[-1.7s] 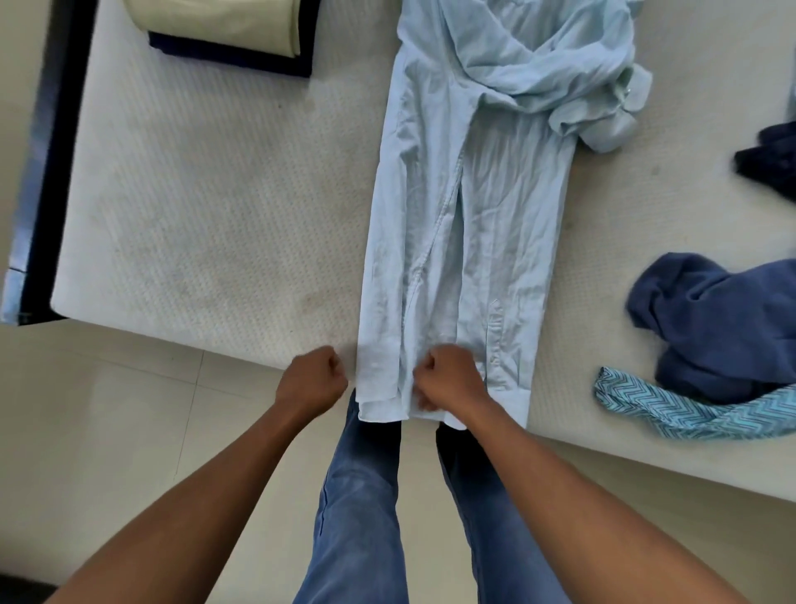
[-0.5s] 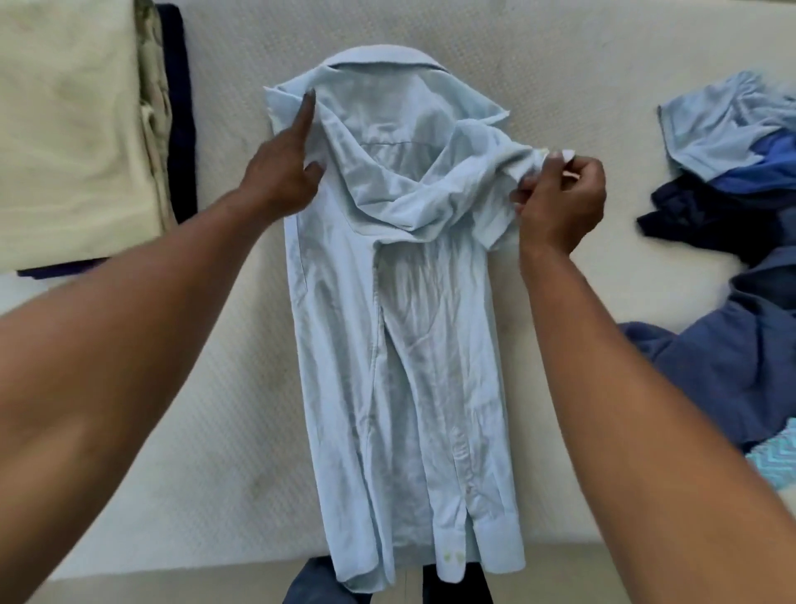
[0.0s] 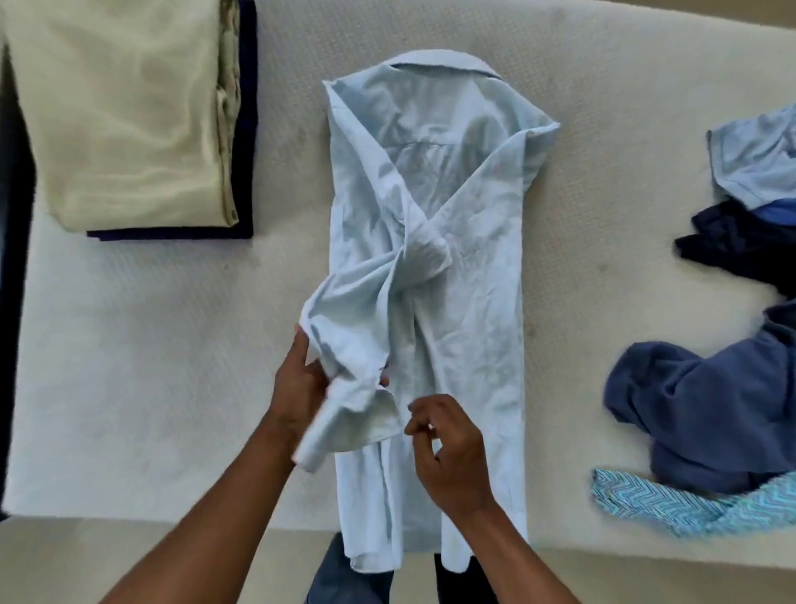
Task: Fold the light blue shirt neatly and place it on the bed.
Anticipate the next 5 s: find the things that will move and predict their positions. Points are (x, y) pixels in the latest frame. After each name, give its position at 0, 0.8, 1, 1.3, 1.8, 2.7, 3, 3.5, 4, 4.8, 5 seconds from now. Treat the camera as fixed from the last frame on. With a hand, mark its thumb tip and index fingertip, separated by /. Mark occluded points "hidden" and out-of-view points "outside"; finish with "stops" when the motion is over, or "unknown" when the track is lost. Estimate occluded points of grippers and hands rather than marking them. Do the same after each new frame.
light blue button-up shirt: (429, 293) (429, 326) (428, 329) (422, 341) (422, 326) (424, 296) (423, 294) (420, 287) (421, 286) (410, 285) (424, 287)
left hand: (332, 331)/(358, 330) (378, 471)/(382, 483) (351, 453)/(380, 458) (362, 514)/(384, 509) (358, 536)/(363, 518) (354, 274)/(353, 280) (331, 229)/(335, 241) (340, 135)/(312, 116) (324, 128)/(306, 99) (361, 257)/(327, 246) (363, 334)/(334, 327)
right hand: (427, 423)/(416, 421) (389, 431)/(404, 422) (373, 449)/(395, 446) (383, 472)/(384, 455) (389, 516)/(390, 496) (421, 272)/(423, 284) (436, 267)/(435, 259) (425, 252)/(417, 255) (451, 254)/(456, 255) (413, 295)/(423, 252) (450, 327)/(463, 285)

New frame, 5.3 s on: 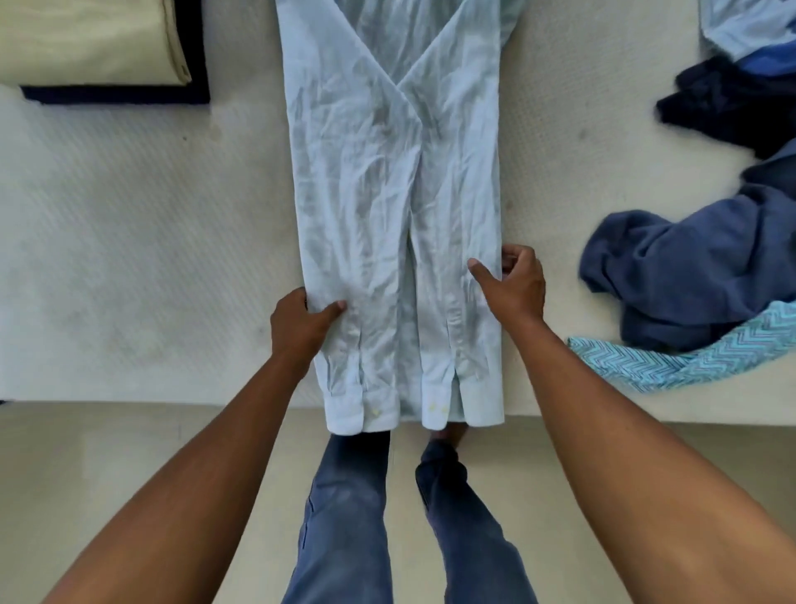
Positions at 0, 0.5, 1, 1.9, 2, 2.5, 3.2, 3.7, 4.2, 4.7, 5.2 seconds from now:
light blue button-up shirt: (400, 162) (404, 205) (417, 218) (392, 96) (392, 96) (386, 91) (391, 88) (396, 94) (402, 21) outside outside
left hand: (348, 300)/(330, 297) (357, 424)/(354, 418) (330, 417)/(322, 385) (279, 147)/(289, 133) (307, 158)/(318, 137) (357, 164)/(349, 157) (320, 131)/(284, 129) (322, 163)/(304, 186) (259, 119)/(287, 101) outside outside
right hand: (471, 263)/(502, 255) (477, 396)/(480, 386) (504, 387)/(518, 360) (505, 151)/(493, 146) (472, 166)/(461, 153) (426, 115)/(436, 129) (458, 144)/(490, 133) (482, 140)/(493, 164) (535, 115)/(521, 104) outside outside

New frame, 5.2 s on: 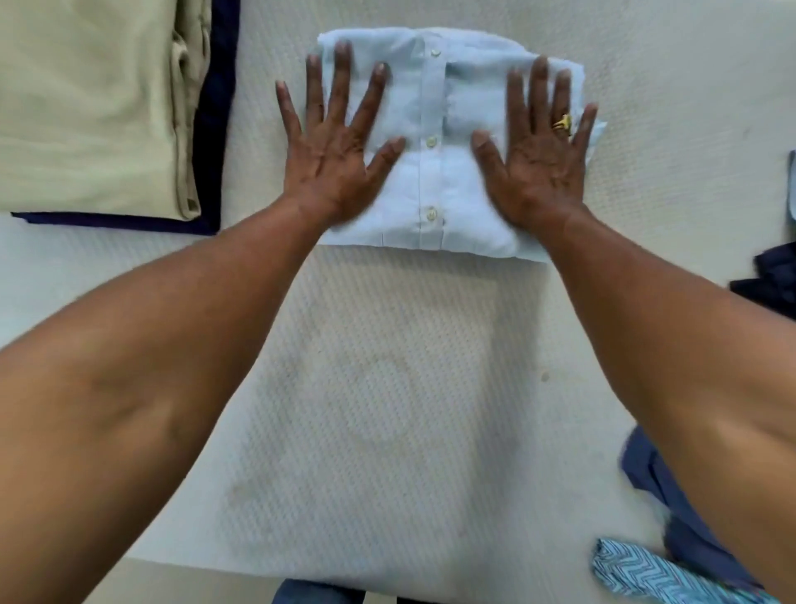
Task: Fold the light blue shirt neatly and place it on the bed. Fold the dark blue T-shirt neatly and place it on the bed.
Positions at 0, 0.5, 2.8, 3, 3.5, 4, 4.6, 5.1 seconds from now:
light blue button-up shirt: (435, 147) (437, 142) hidden outside (374, 136) (386, 93) stops
left hand: (400, 139)/(375, 70) (357, 161)/(300, 119) unknown
right hand: (485, 133)/(524, 75) (472, 126)/(521, 68) outside outside/(463, 509) (528, 155)/(536, 125) (480, 198)/(502, 198) (422, 467)/(503, 404) outside

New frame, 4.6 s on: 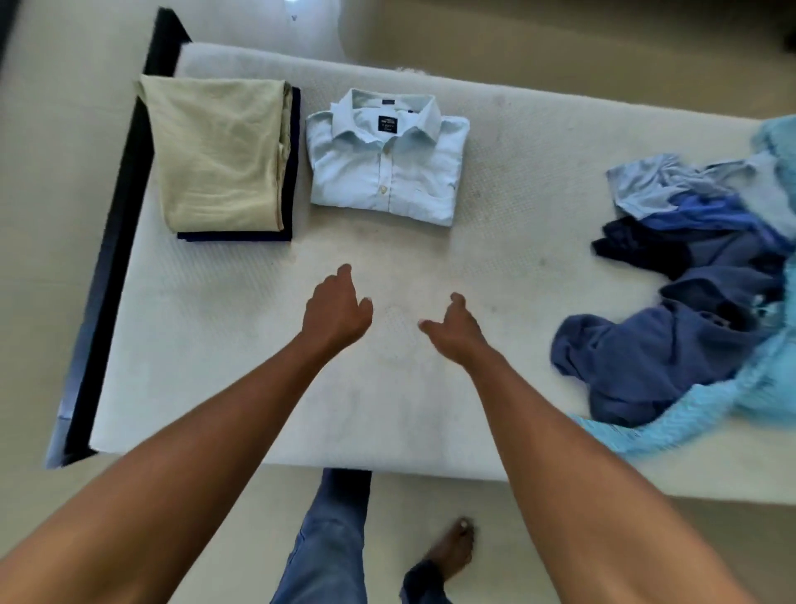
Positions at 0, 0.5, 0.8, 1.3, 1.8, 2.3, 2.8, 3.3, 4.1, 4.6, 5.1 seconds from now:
dark blue T-shirt: (659, 349) (659, 349) (659, 349) (659, 349) (659, 349) (682, 335) outside hidden hidden hidden hidden
left hand: (367, 299)/(343, 269) outside/(580, 521) outside outside (786, 393)/(759, 376) (754, 378)/(724, 358) outside unknown
right hand: (420, 323)/(459, 298) (630, 588)/(679, 504) outside outside (783, 362)/(770, 349) (771, 369)/(785, 372) outside unknown

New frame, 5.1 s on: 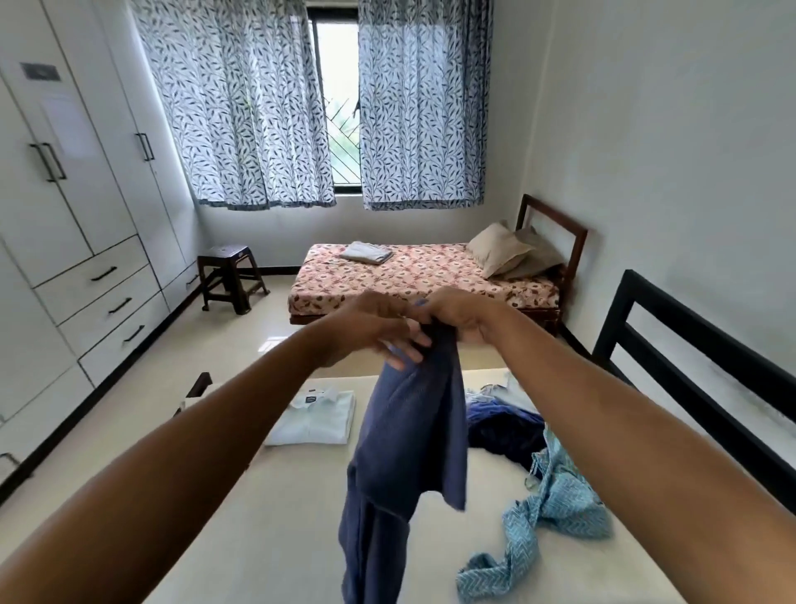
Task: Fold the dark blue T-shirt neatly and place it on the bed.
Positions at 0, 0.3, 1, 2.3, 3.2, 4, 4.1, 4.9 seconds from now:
dark blue T-shirt: (404, 448) (422, 422) (433, 407) (373, 433) (439, 388) (376, 366) (373, 384) (370, 496)
left hand: (406, 322)/(411, 326) (343, 330)/(343, 324) (407, 431)/(390, 414) (354, 279)/(352, 281) (345, 373)/(357, 374) (316, 291)/(292, 296) (314, 319)/(282, 325) (308, 424)/(308, 432)
right hand: (413, 322)/(411, 335) (400, 326)/(387, 331) (454, 254)/(443, 248) (384, 308)/(382, 307) (457, 246)/(449, 244) (511, 282)/(513, 283) (500, 292)/(504, 294) (468, 420)/(472, 428)

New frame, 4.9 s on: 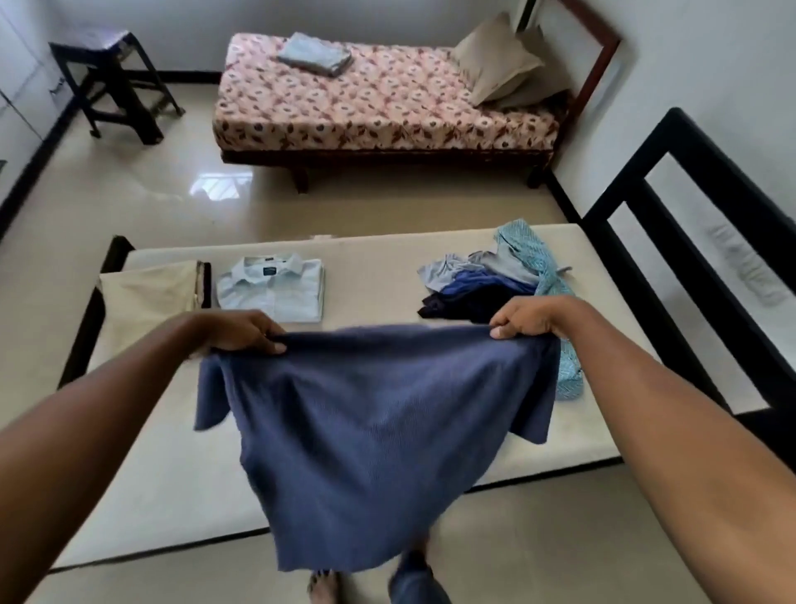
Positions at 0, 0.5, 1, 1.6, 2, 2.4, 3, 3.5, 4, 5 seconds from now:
dark blue T-shirt: (373, 430) (384, 353) (388, 358) (389, 372) (395, 367) (390, 368) (393, 379) (390, 371) (377, 379) (369, 373)
left hand: (281, 352)/(283, 362) (311, 288)/(308, 287) (343, 299)/(343, 300) (394, 357)/(398, 342) (396, 342)/(397, 334) (383, 329)/(391, 353) (409, 361)/(406, 359) (382, 340)/(385, 333) (368, 358)/(358, 358) (347, 324)/(344, 326)
right hand: (496, 336)/(499, 346) (448, 276)/(452, 278) (442, 303)/(438, 297) (473, 326)/(481, 329) (489, 317)/(492, 319) (439, 358)/(441, 352) (478, 439)/(489, 448) (448, 462)/(452, 451) (463, 480)/(461, 465) (426, 314)/(420, 310)

